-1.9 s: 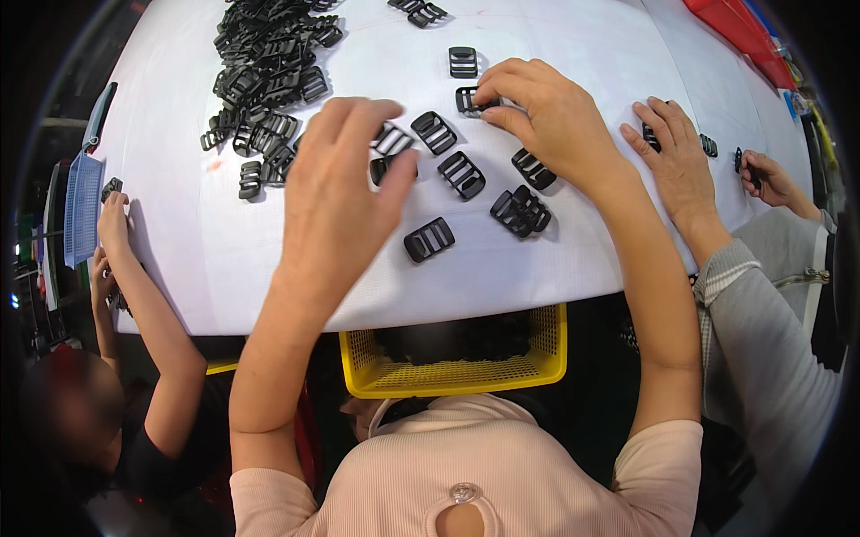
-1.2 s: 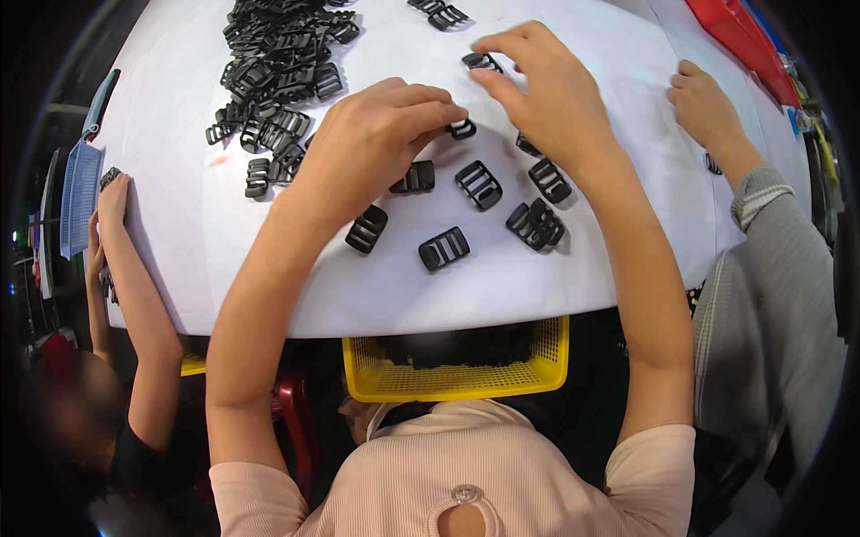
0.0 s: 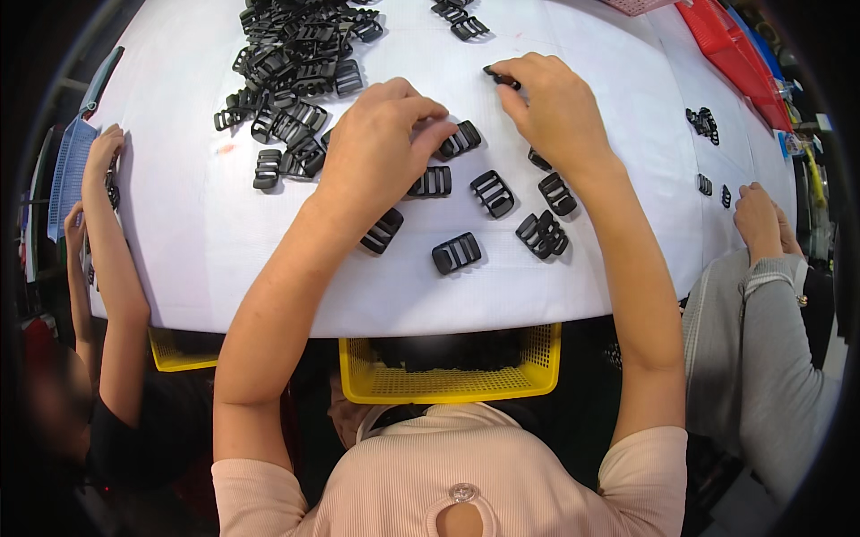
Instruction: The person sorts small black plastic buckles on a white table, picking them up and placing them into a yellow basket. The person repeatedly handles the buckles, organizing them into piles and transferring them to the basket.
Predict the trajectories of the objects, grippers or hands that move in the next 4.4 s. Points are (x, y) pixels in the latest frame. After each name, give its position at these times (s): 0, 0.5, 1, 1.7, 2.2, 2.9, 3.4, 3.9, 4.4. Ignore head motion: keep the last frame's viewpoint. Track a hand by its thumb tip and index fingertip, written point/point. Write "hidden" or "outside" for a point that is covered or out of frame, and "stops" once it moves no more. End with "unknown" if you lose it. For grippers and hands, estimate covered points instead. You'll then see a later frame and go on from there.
black plastic buckle: (503, 78) (508, 99) (508, 99) (508, 99) (508, 99) hidden hidden hidden hidden
black plastic buckle: (382, 231) (382, 231) (382, 231) (382, 231) (398, 220) hidden hidden hidden hidden
left hand: (440, 124)/(436, 112) (321, 149)/(328, 128) (392, 259)/(406, 231) (369, 262)/(360, 206) (440, 287)/(383, 178) (460, 408)/(467, 287) (319, 238)/(300, 181) (305, 209)/(267, 160) (365, 246)/(365, 193)
right hand: (500, 87)/(497, 70) (500, 178)/(508, 154) (530, 158)/(530, 141) (571, 271)/(601, 213) (502, 250)/(558, 144) (471, 364)/(466, 288) outside (428, 158)/(397, 142) (536, 203)/(525, 175)

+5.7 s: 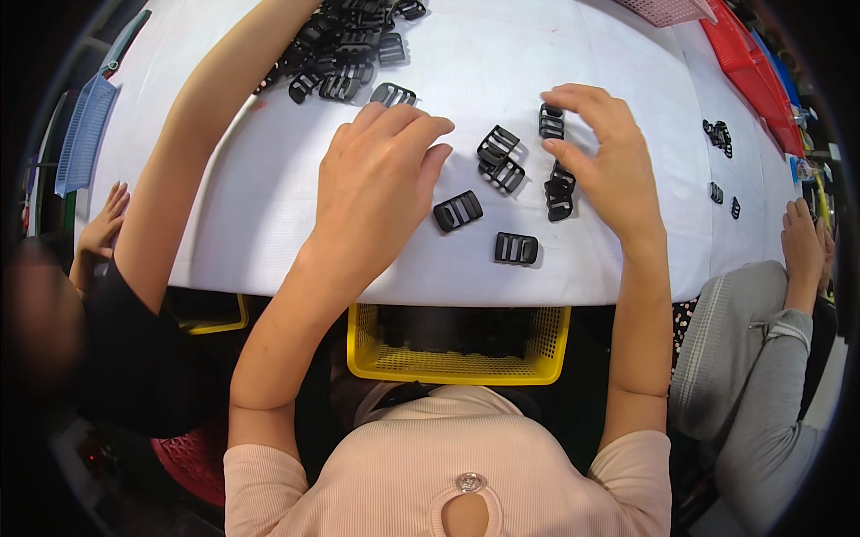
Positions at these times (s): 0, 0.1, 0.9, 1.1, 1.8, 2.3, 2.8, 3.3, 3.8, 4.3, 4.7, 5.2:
black plastic buckle: (394, 95) (394, 95) (394, 95) (394, 95) (394, 95) (394, 95) (417, 111) (401, 123) (401, 123) (394, 138) hidden hidden
black plastic buckle: (497, 145) (497, 145) (485, 148) (488, 144) (464, 155) (449, 137) (449, 137) (449, 137) (449, 137) (437, 149) hidden hidden
black plastic buckle: (503, 172) (503, 172) (503, 172) (503, 172) (503, 172) (517, 182) (491, 180) (491, 180) (491, 180) (483, 194) hidden hidden
black plastic buckle: (551, 121) (551, 120) (551, 120) (551, 120) (551, 120) (551, 120) (551, 120) (534, 138) (516, 153) hidden hidden hidden
black plastic buckle: (559, 203) (559, 203) (559, 203) (559, 203) (563, 219) (562, 222) (562, 222) (562, 222) (561, 223) (542, 208) hidden hidden
left hand: (435, 151)/(443, 130) (450, 141)/(455, 123) (468, 145)/(466, 127) (481, 159)/(484, 138) (460, 150)/(465, 120) (511, 197)/(514, 175) (407, 113)/(422, 95) (377, 109)/(383, 91) (340, 241)/(333, 161) (348, 250)/(334, 158) (412, 359)/(432, 325) (358, 194)/(369, 176)
right hand: (553, 133)/(551, 101) (527, 139)/(518, 113) (590, 251)/(588, 239) (573, 270)/(586, 243) (574, 202)/(584, 180) (564, 167)/(565, 160) (591, 151)/(591, 139) (549, 161)/(535, 123) (530, 205)/(527, 138) (419, 173)/(387, 141) (477, 349)/(448, 333) outside

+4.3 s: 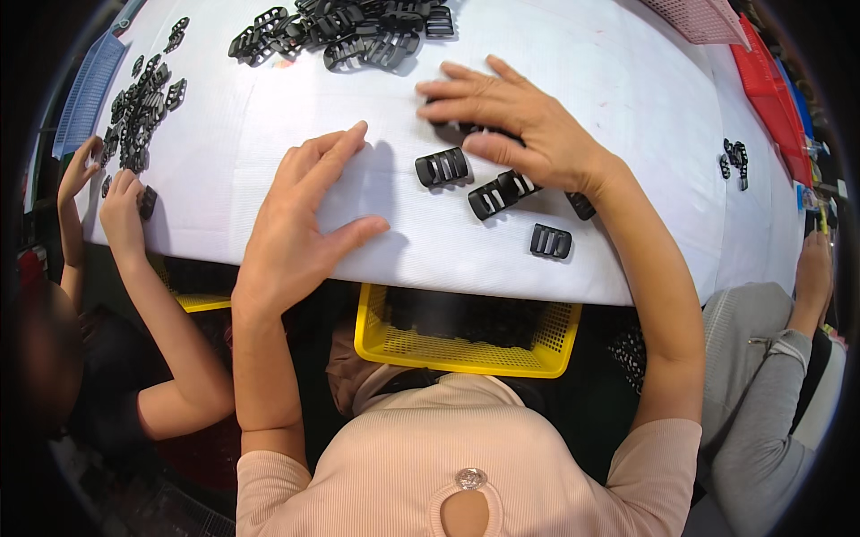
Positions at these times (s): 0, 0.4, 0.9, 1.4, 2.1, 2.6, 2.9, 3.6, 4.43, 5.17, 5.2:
bunch of black buckles: hidden hidden outside outside (479, 109) (562, 111) (562, 101) stops
black plastic buckle: hidden hidden hidden hidden hidden (466, 259) (466, 259) (445, 222) (444, 216) (470, 231) (470, 231)
left hand: (374, 226)/(370, 125) (434, 345)/(461, 312) (394, 167)/(408, 149) (412, 204)/(429, 173) (415, 168)/(421, 153) (450, 190)/(477, 158) (440, 157)/(473, 113) (437, 236)/(455, 194) (415, 239)/(431, 192) (429, 177)/(428, 137) (427, 182)/(425, 141)
right hand: (460, 152)/(426, 115) (501, 339)/(474, 321) outside outside (460, 93)/(450, 79) (540, 228)/(546, 187) (565, 210)/(569, 186) (498, 207)/(496, 172) (609, 191)/(624, 159) (561, 214)/(556, 190) (560, 220)/(556, 197)

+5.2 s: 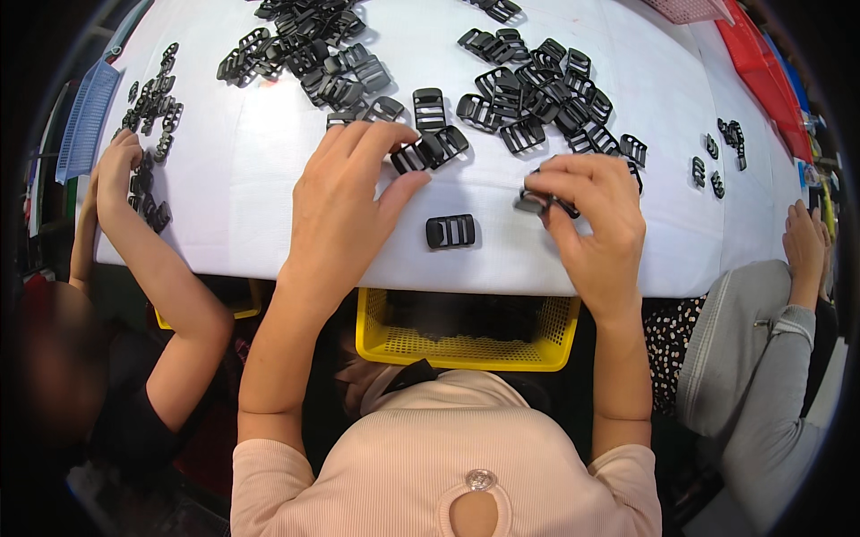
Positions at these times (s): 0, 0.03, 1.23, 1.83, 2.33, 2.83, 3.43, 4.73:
black plastic buckle: (413, 157) (413, 162) (427, 195) (408, 202) stops
black plastic buckle: (535, 201) (534, 211) (528, 245) stops
black plastic buckle: hidden hidden (577, 197) (556, 205) (544, 211) stops
left hand: (413, 181)/(408, 142) (411, 186)/(405, 146) (449, 178)/(465, 141) (385, 199)/(389, 161) (361, 253)/(370, 186) (360, 238)/(375, 184) (317, 228)/(334, 198) (647, 215)/(666, 192)
right hand: (547, 208)/(539, 184) (546, 214)/(539, 191) (580, 189)/(586, 163) (575, 199)/(575, 184) (571, 206)/(562, 181) (538, 238)/(554, 198) (585, 279)/(598, 266) (661, 248)/(665, 239)

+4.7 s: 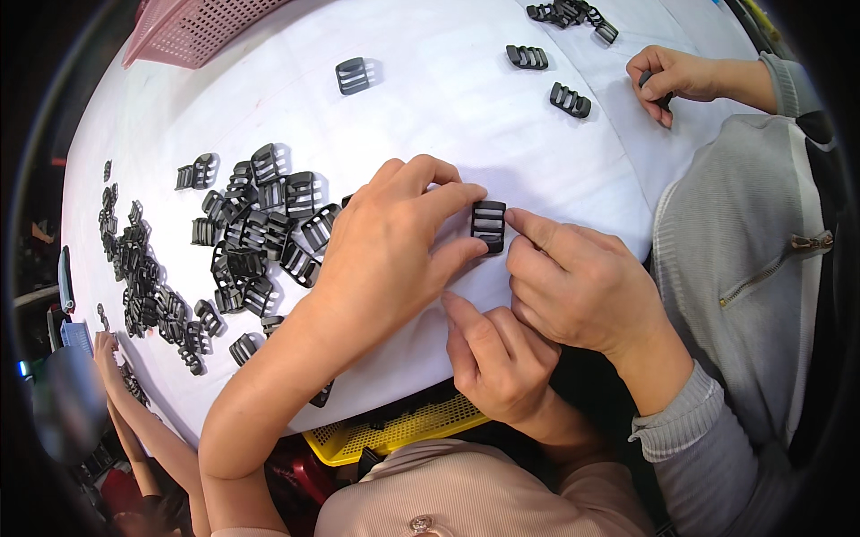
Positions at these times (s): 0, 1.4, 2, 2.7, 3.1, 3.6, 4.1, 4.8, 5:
black plastic buckle: (279, 330) (279, 330) (278, 332) (278, 341) (271, 351) (423, 137) stops
black plastic buckle: (316, 344) (316, 344) (316, 344) (316, 344) (316, 344) (316, 344) (305, 363) hidden hidden
black plastic buckle: (207, 317) (207, 317) (207, 317) (207, 317) (207, 317) (207, 317) (207, 317) (215, 304) (278, 349)
black plastic buckle: hidden (261, 291) (261, 291) (261, 291) (261, 291) (261, 291) (261, 291) (269, 284) (277, 280)
right hand: (518, 263)/(513, 250) (452, 295)/(433, 268) (319, 318)/(300, 295) (318, 322)/(317, 304) (316, 325)/(319, 318) (545, 83)/(562, 76) (331, 358)/(311, 336) (273, 300)/(250, 280) (254, 273)/(238, 255)

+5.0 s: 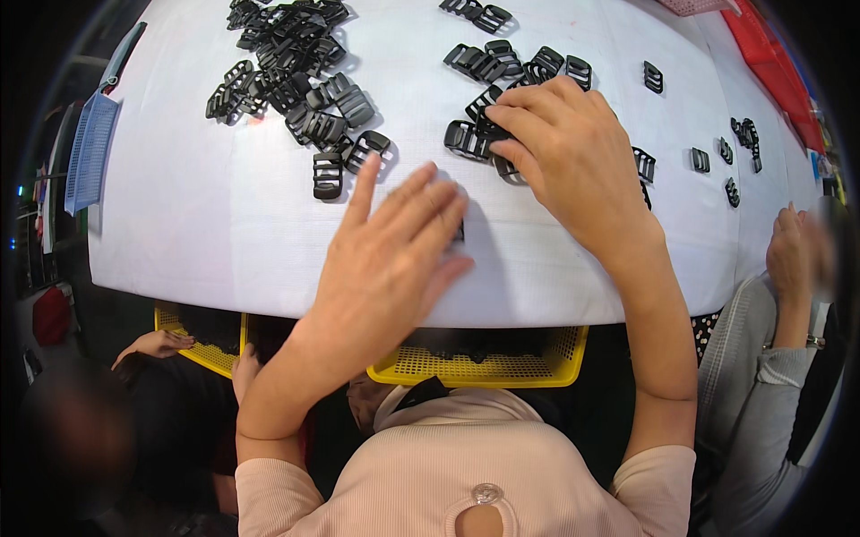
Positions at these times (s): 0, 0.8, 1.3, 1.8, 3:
black plastic buckle: (456, 230) (455, 260) stops
black plastic buckle: (507, 162) (531, 263) stops
black plastic buckle: hidden (522, 173) (485, 203) (501, 201) (495, 204)
black plastic buckle: hidden hidden hidden (552, 185) (531, 222)
black plastic buckle: (365, 152) (365, 152) (365, 152) (365, 152) (333, 175)
left hand: (444, 245)/(460, 195) (429, 200)/(444, 159) (477, 214)/(506, 180) (476, 245)/(509, 212) (340, 164)/(348, 140)
right hand: (504, 141)/(502, 113) (535, 200)/(542, 175) (543, 202)/(544, 182) (566, 193)/(566, 182) (564, 219)/(560, 197)

